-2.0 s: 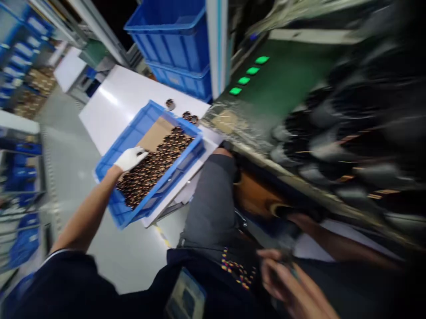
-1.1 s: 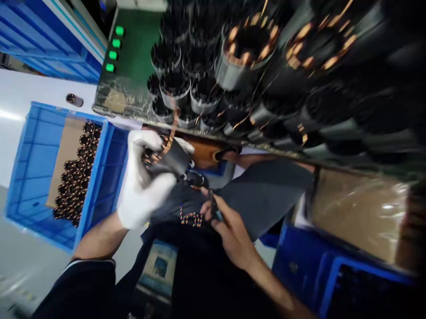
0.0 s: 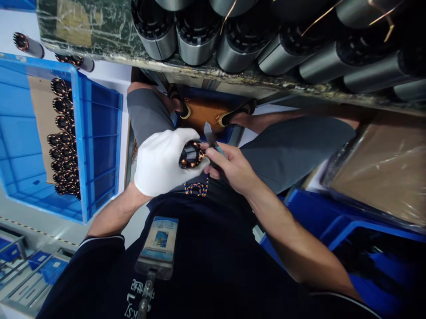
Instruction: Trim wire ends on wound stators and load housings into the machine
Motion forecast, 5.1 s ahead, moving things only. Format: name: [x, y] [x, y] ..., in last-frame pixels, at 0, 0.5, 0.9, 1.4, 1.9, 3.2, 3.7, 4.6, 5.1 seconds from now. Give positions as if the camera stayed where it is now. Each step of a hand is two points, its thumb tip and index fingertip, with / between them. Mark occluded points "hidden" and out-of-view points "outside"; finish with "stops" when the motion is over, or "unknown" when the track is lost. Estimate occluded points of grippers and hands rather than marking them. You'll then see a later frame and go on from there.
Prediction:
teal-handled wire cutters: [213, 144] [256, 152] [258, 187] [246, 185] [243, 188] hidden [218, 168] [231, 170] [229, 164]
copper-wound stator: [192, 155] [210, 170] [209, 167] [209, 164] [218, 176] [40, 126] hidden hidden hidden
left hand: [206, 157]/[199, 138] [214, 199]/[215, 173] [225, 189]/[223, 168] [216, 177]/[212, 164] [222, 187]/[219, 175] [56, 121]/[53, 121] unknown
right hand: [204, 150]/[193, 153] [207, 190]/[218, 160] [260, 192]/[227, 162] [245, 190]/[222, 158] [245, 183]/[220, 157] unknown

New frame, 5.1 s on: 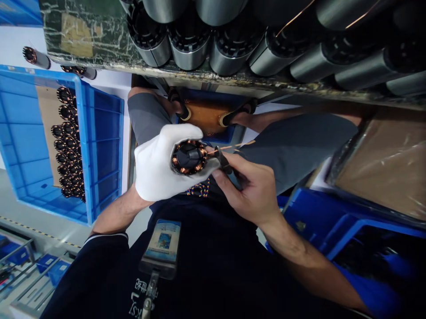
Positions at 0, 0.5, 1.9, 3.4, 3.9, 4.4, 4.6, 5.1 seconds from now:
teal-handled wire cutters: [225, 163] [220, 140] [245, 181] hidden hidden [231, 161] [223, 165] [241, 177]
copper-wound stator: [189, 158] [205, 167] [209, 167] [168, 179] [39, 115] hidden hidden hidden
left hand: [216, 167]/[208, 130] [215, 185]/[205, 148] [219, 179]/[214, 168] [185, 192]/[186, 165] [54, 113]/[46, 110] [7, 82]/outside unknown
right hand: [213, 171]/[204, 155] [204, 168]/[207, 155] [252, 185]/[223, 160] unknown

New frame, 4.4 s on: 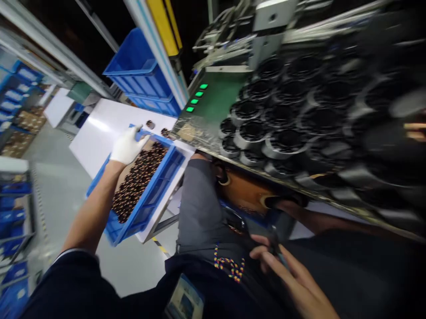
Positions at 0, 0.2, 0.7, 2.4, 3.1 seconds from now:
teal-handled wire cutters: [276, 248] [269, 249] [294, 278] [314, 247] [294, 271]
copper-wound stator: [396, 142] [396, 142] outside [259, 245] [254, 238]
left hand: [148, 137]/[143, 128] [233, 157]/[244, 103] unknown
right hand: [262, 254]/[251, 243] [257, 250]/[245, 235] [285, 274]/[262, 248] [259, 262]/[273, 238] [304, 291]/[272, 239]

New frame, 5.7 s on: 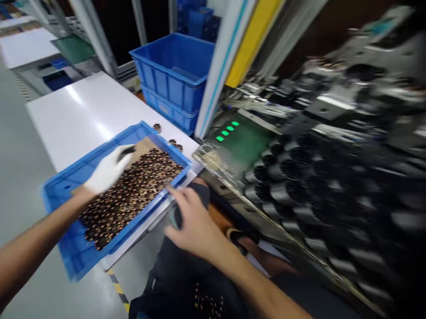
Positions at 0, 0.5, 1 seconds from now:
teal-handled wire cutters: [174, 211] [159, 178] hidden
right hand: [168, 224]/[166, 187] [145, 247]/[147, 230] outside

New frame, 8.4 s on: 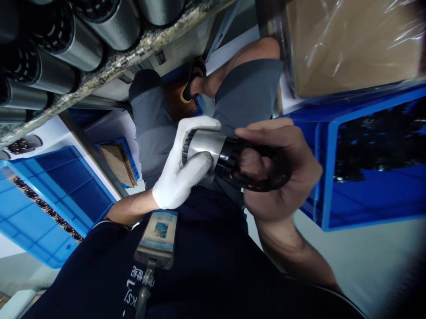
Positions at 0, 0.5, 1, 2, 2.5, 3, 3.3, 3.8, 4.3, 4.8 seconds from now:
steel stator core: hidden hidden [191, 147] hidden hidden hidden [127, 202] hidden hidden hidden
black plastic end cap: [230, 158] [221, 164] [211, 151] hidden hidden hidden [146, 217] hidden hidden hidden
black plastic end cap: [266, 168] [254, 183] [239, 193] [209, 165] [200, 169] hidden hidden hidden hidden hidden
right hand: [240, 153]/[233, 140] [221, 163]/[229, 149] [208, 181]/[223, 131] [201, 184]/[216, 159] [205, 185]/[196, 171] unknown

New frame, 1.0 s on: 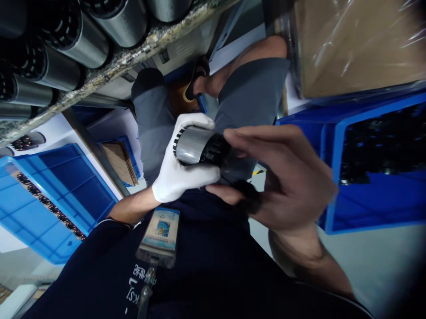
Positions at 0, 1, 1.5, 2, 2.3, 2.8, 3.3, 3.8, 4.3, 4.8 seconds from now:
steel stator core: [194, 146] hidden hidden hidden [133, 200] hidden hidden hidden hidden hidden
steel stator core: hidden hidden hidden hidden hidden hidden hidden hidden outside [46, 225]
black plastic end cap: [216, 151] hidden hidden hidden [153, 215] hidden hidden hidden hidden hidden
black plastic end cap: [245, 193] [214, 165] [204, 169] hidden hidden hidden hidden hidden outside [45, 224]
right hand: [212, 181]/[230, 130] [204, 184]/[221, 159] [209, 185]/[201, 170] unknown

